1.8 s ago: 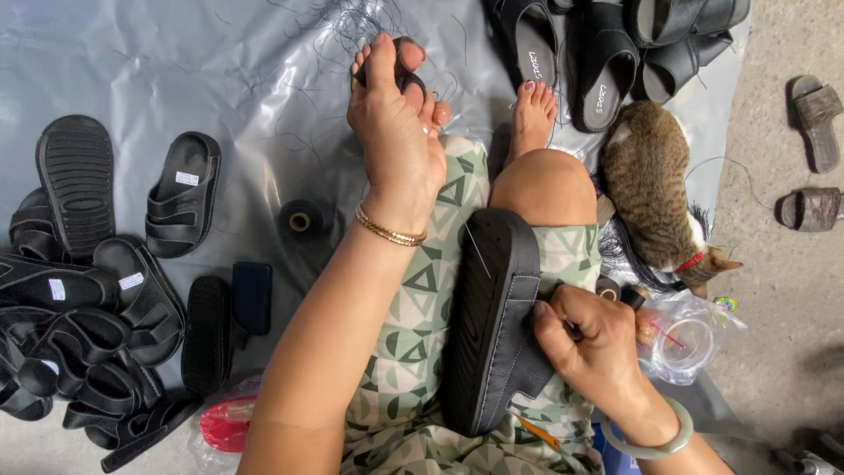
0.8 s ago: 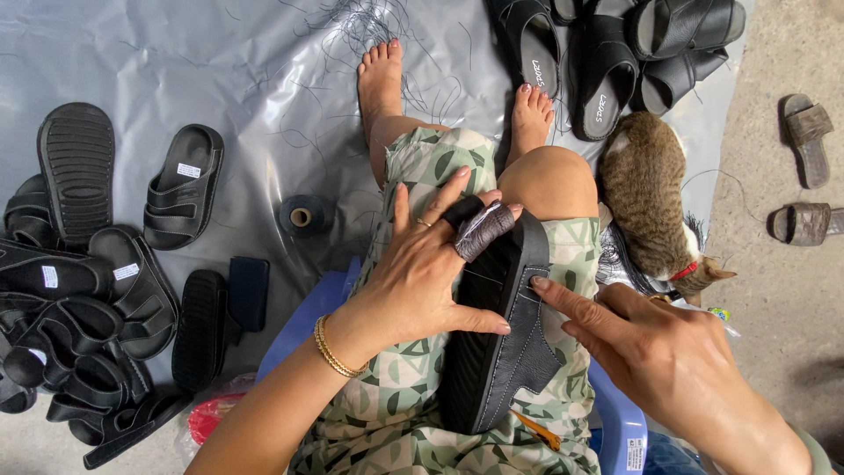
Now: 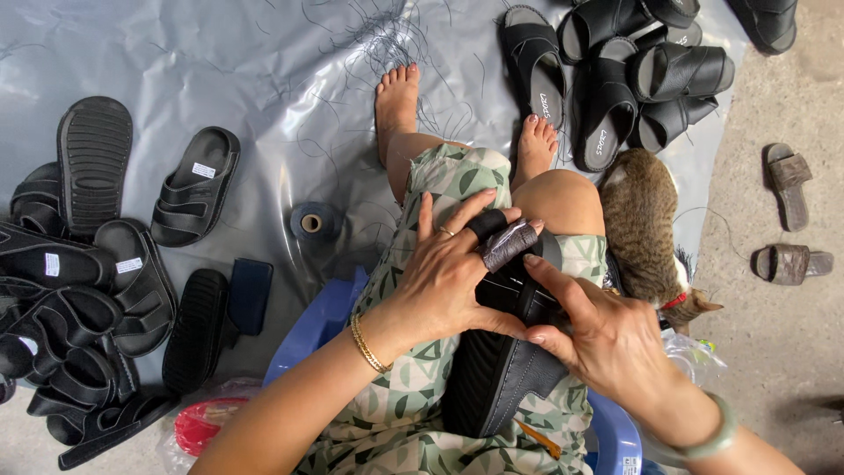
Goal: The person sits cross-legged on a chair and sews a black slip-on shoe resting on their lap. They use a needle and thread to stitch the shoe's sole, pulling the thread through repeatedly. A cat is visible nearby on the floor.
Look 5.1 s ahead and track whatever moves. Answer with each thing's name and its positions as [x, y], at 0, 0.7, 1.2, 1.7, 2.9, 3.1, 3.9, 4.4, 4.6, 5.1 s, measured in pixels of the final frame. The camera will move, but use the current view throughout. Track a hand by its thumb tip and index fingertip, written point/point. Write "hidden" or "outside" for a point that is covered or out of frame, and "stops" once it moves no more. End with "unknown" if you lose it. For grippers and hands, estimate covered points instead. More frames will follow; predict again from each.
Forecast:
black slide sandal: [504, 336] [515, 329] [515, 329] [515, 329] [535, 302] [543, 282] [543, 282] [521, 307] [523, 305] [512, 308]
wooden-handled sewing awl: [605, 324] [610, 333] [624, 325] [629, 314] [828, 352] [786, 339] [647, 296] [615, 289] [602, 286] [571, 278]
strand of sewing thread: [505, 286] [505, 291] [509, 294] [575, 315] hidden hidden [517, 257] hidden hidden hidden
left hand: [531, 333]/[537, 227] [495, 289]/[506, 270] [496, 299]/[510, 245] [516, 314]/[507, 208] [516, 342]/[493, 267] [508, 349]/[528, 351] [391, 80]/[407, 111] [531, 312]/[531, 201] [532, 308]/[535, 205] [539, 305]/[538, 207]
right hand: [533, 335]/[541, 262] [635, 339]/[657, 296] [633, 339]/[596, 280] [601, 324]/[597, 314] [770, 350]/[774, 332] [678, 330]/[672, 288] [627, 311]/[626, 270] [602, 324]/[569, 278] [606, 321]/[570, 276] [585, 301]/[566, 279]

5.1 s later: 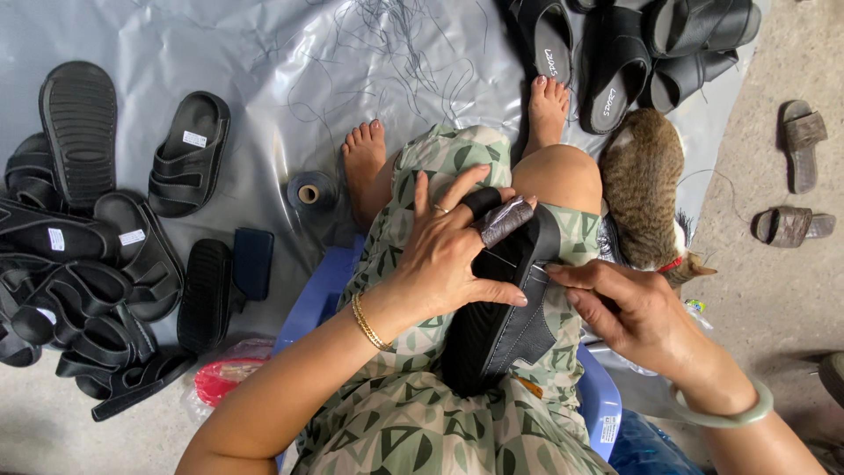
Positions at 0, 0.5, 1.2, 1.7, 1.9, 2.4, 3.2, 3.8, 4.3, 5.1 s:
wooden-handled sewing awl: [561, 276] [567, 286] [591, 296] [609, 305] [580, 306] [724, 370] hidden hidden hidden hidden
strand of sewing thread: hidden hidden hidden [503, 282] [495, 280] [523, 210] [478, 263] [494, 265] hidden hidden
left hand: [528, 302]/[531, 206] [495, 317]/[487, 289] [521, 298]/[479, 268] [505, 327]/[483, 269] [497, 321]/[462, 297] [518, 23]/[548, 26] [446, 212]/[437, 175] [523, 301]/[526, 198] [525, 302]/[526, 201] [500, 309]/[510, 303]
right hand: [572, 299]/[555, 276] [551, 311]/[568, 284] [661, 329]/[636, 272] [573, 302]/[571, 296] [554, 311]/[569, 312] [737, 374]/[729, 377] [597, 319]/[579, 268] [594, 315]/[563, 259] [577, 301]/[551, 242] [565, 291]/[557, 242]

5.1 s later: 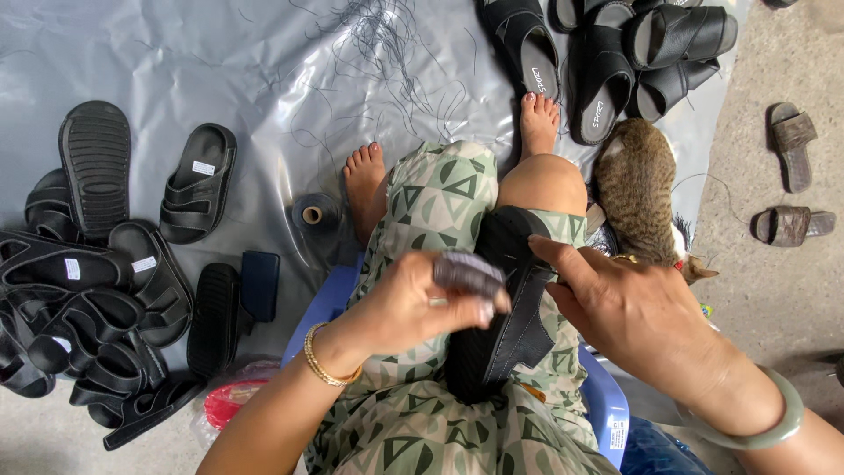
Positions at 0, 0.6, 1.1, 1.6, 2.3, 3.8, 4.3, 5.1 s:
black slide sandal: [504, 314] [504, 305] [511, 308] [510, 303] [518, 278] [508, 312] [505, 306] [508, 314]
wooden-handled sewing awl: hidden [659, 287] [605, 270] [579, 268] [580, 220] hidden hidden [560, 285]
strand of sewing thread: hidden [568, 268] [558, 285] [496, 273] [507, 210] hidden hidden [492, 259]
left hand: [492, 305]/[501, 299] [526, 297]/[478, 275] [518, 325]/[498, 252] [507, 323]/[491, 241] [461, 33]/[494, 45] [520, 310]/[516, 212] [520, 304]/[517, 211] [470, 267]/[457, 246]
right hand: [556, 289]/[545, 242] [657, 316]/[618, 249] [582, 283]/[581, 273] [557, 270]/[567, 266] [538, 155]/[551, 165] [591, 324]/[552, 270] [593, 311]/[547, 265] [550, 305]/[551, 250]

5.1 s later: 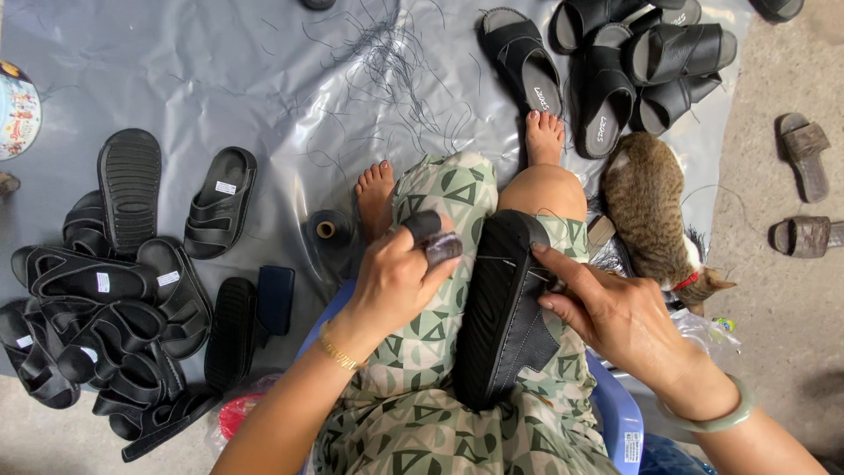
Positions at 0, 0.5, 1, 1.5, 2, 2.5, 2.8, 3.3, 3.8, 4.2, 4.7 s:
black slide sandal: [504, 310] [505, 301] [509, 301] [513, 312] [514, 307] [518, 292] [512, 300] [507, 306] [521, 340] [577, 344] [577, 344]
wooden-handled sewing awl: [554, 282] [553, 277] [558, 282] [562, 289] [570, 284] [615, 334] [559, 317] [553, 416] [594, 430] [576, 420] [583, 303]
orange thread snips: hidden hidden hidden hidden hidden hidden hidden hidden [553, 413] [542, 408] [551, 292]
strand of sewing thread: [488, 259] [495, 262] [499, 271] [502, 280] [501, 279] [511, 221] [496, 221] hidden hidden hidden [614, 270]
left hand: [466, 265]/[454, 245] [486, 276]/[495, 236] [528, 297]/[496, 254] [512, 323]/[490, 252] [505, 329]/[474, 271] [487, 64]/[512, 61] [445, 23]/[472, 47] [321, 205]/[315, 194] [547, 313]/[544, 282] [590, 274]/[589, 263] [597, 287]/[584, 276]
right hand: [545, 303]/[544, 249] [539, 290]/[540, 248] [663, 349]/[641, 309] [585, 280]/[577, 282] [562, 273]/[575, 285] [590, 329]/[579, 346] [540, 299]/[543, 319] [536, 416]/[534, 398] [578, 433]/[562, 410] [564, 429]/[557, 419] [563, 310]/[572, 279]

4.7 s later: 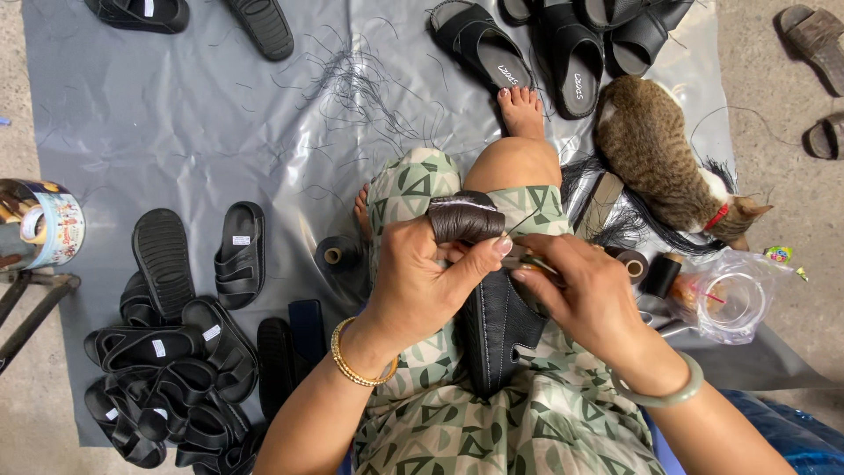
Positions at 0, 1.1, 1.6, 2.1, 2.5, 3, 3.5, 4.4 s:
black slide sandal: [498, 310] [498, 310] [497, 309] [503, 306] [506, 306] [506, 315] [495, 303] [309, 295]
wooden-handled sewing awl: [541, 264] [530, 253] [514, 207] [534, 200] [591, 206] [596, 231] [600, 254] [551, 338]
orange thread snips: [521, 261] [501, 249] [505, 211] [535, 215] [579, 217] [566, 255] [569, 252] hidden
strand of sewing thread: [520, 223] [469, 246] [489, 248] [504, 250] [515, 251] [531, 261] [496, 251] hidden
left hand: [506, 244]/[495, 237] [450, 217]/[451, 225] [462, 266]/[458, 249] [486, 250]/[496, 263] [494, 248]/[511, 247] [510, 261]/[523, 262] [463, 246]/[467, 249] [308, 345]/[302, 325]
right hand: [521, 276]/[525, 243] [504, 260]/[508, 244] [470, 227]/[478, 198] [498, 226]/[500, 197] [550, 229]/[561, 186] [579, 270]/[598, 239] [573, 271]/[585, 246] [533, 278]/[519, 270]

